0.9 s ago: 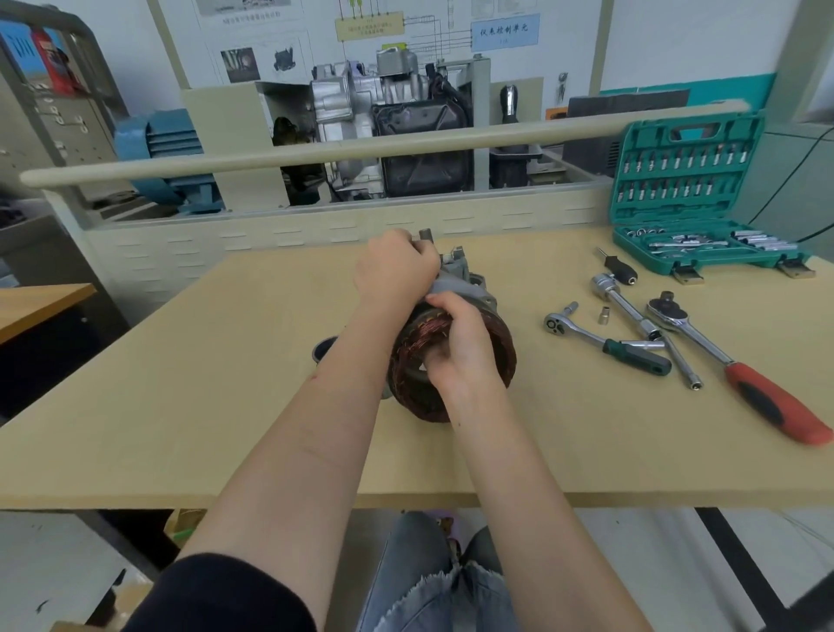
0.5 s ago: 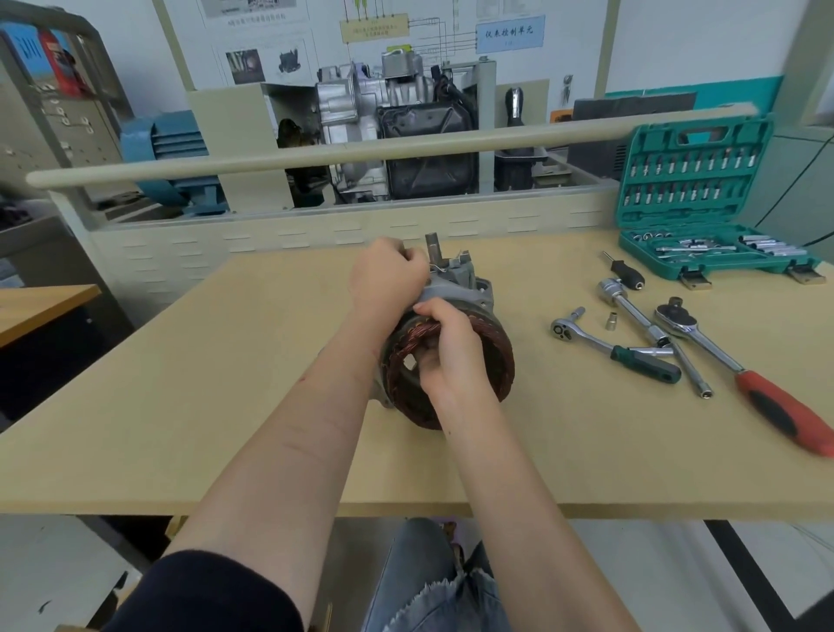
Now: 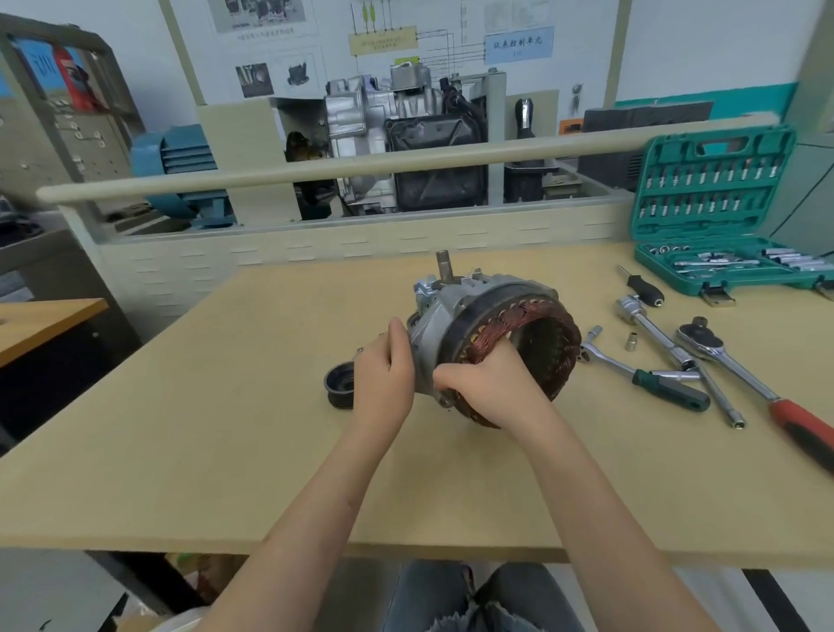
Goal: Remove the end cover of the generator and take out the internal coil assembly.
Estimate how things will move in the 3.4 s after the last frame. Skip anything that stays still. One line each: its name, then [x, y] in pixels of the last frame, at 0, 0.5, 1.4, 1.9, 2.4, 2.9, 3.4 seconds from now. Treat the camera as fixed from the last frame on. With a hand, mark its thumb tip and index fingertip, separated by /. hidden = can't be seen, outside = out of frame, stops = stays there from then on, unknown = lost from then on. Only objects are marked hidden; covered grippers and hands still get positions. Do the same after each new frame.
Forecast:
silver generator end cover with copper stator coil: [493, 345] [447, 365] [440, 380] [436, 411] [422, 396] [416, 393] [416, 391]
left hand: [396, 319]/[394, 363] [404, 295]/[418, 329] [380, 331]/[407, 337] [360, 366]/[403, 383] [288, 354]/[334, 362] [440, 411]/[461, 450] [418, 415]/[443, 472]
right hand: [436, 379]/[434, 365] [388, 309]/[388, 322] [364, 344]/[373, 361] [385, 426]/[435, 425] [373, 342]/[415, 375] [366, 330]/[395, 353] [361, 327]/[398, 353]

